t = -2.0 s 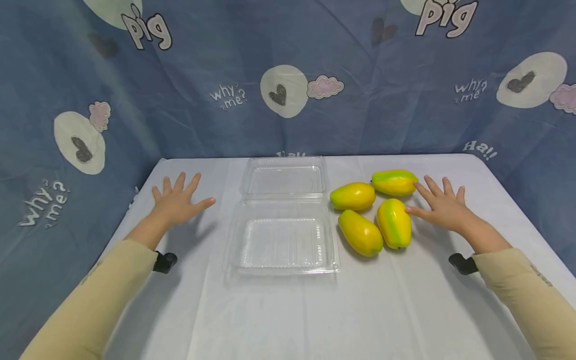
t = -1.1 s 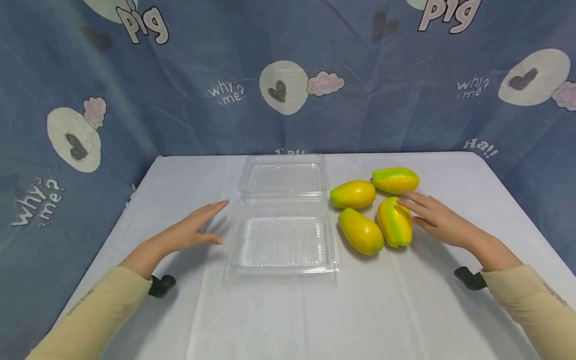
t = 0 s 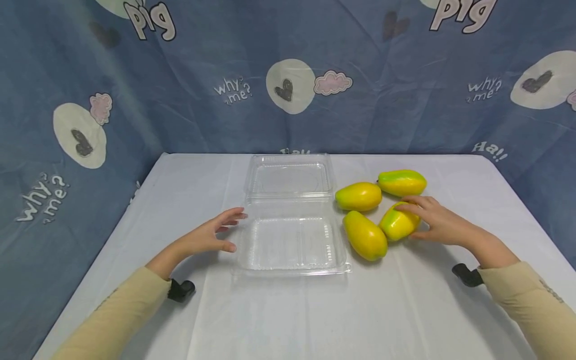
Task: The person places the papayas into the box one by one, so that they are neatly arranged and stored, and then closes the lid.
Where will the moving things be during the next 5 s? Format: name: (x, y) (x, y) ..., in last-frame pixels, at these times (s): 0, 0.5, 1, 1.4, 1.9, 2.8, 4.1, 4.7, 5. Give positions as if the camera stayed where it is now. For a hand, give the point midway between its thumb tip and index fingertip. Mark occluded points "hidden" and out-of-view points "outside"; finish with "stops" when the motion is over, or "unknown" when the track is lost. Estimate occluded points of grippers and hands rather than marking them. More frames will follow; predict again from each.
yellow-green papaya: (400, 221) (401, 214) (403, 208) (400, 195) (367, 194) (326, 192) (281, 204) (274, 214) (273, 216)
left hand: (233, 227) (239, 220) stops
right hand: (394, 223) (397, 215) (398, 209) (393, 195) (361, 193) (320, 191) (277, 203) (270, 212) (267, 213)

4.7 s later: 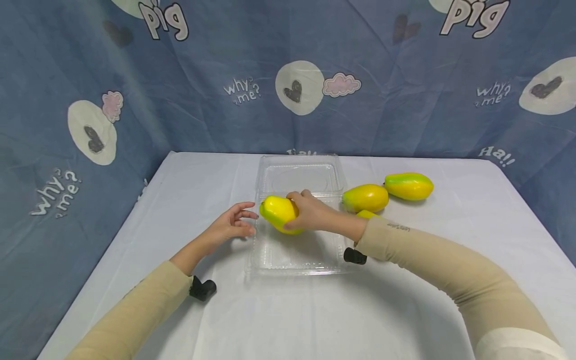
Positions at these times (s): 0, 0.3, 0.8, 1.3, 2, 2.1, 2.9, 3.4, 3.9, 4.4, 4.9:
yellow-green papaya: (367, 215) (367, 215) (367, 215) (367, 215) (367, 215) (367, 215) (367, 215) (367, 215) (382, 232) (382, 232) (378, 234)
right hand: (277, 212) (275, 213) (272, 215) (276, 210) (303, 196) (309, 197) (355, 210) (370, 219) (375, 225) (377, 232) (373, 235)

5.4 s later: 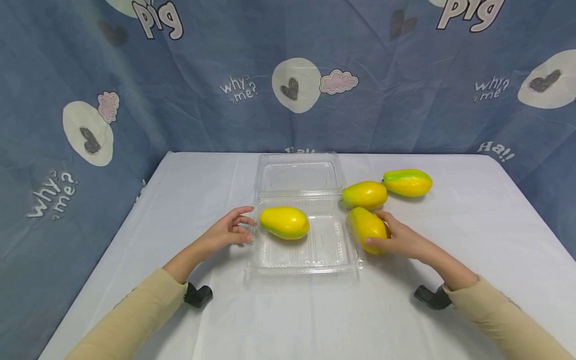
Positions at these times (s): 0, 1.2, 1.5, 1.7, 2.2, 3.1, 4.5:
yellow-green papaya: (370, 231) (385, 224) (377, 221) (365, 221) (326, 230) (285, 245) (281, 249)
right hand: (361, 224) (377, 217) (371, 216) (359, 218) (322, 232) (284, 245) (283, 249)

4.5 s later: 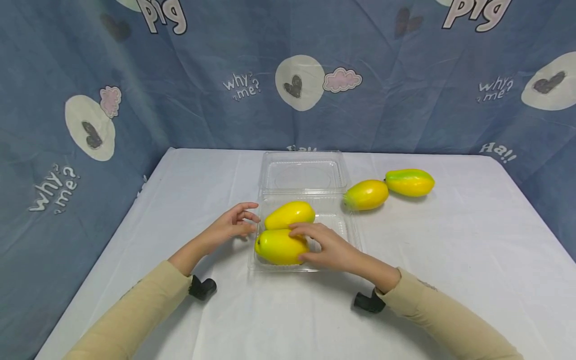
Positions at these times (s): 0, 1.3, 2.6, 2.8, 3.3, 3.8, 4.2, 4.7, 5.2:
yellow-green papaya: (366, 195) (365, 197) (371, 189) (370, 189) (374, 188) (372, 190) (369, 194) (358, 203) (340, 220)
right hand: (285, 247) (349, 193) (362, 189) (363, 189) (366, 190) (365, 191) (361, 195) (351, 204) (334, 220)

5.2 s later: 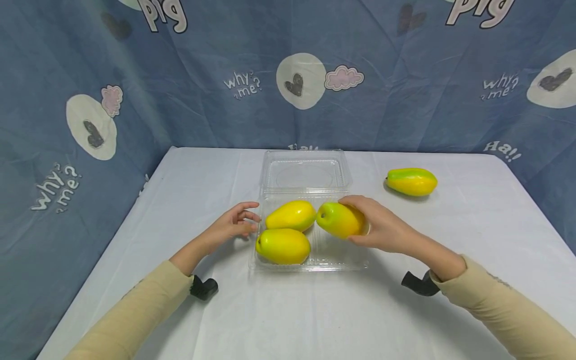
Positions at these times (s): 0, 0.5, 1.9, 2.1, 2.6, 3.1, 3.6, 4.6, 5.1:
yellow-green papaya: (341, 220) (330, 243) (330, 248) stops
right hand: (335, 219) (323, 241) (322, 244) (323, 243) (326, 229) (358, 188) (390, 173) (397, 178) (402, 178)

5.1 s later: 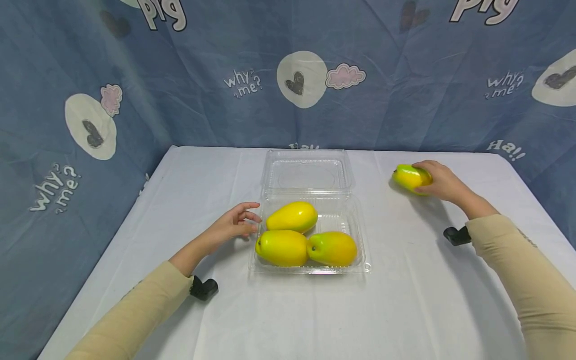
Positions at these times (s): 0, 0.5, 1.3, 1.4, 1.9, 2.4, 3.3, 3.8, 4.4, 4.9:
yellow-green papaya: (413, 179) (415, 177) (422, 177) (420, 175) (406, 166) (388, 167) (351, 189) (335, 205) (331, 212) (331, 214)
right hand: (404, 177) (407, 177) (412, 175) (411, 173) (399, 163) (381, 165) (345, 187) (328, 203) (323, 212) (322, 212)

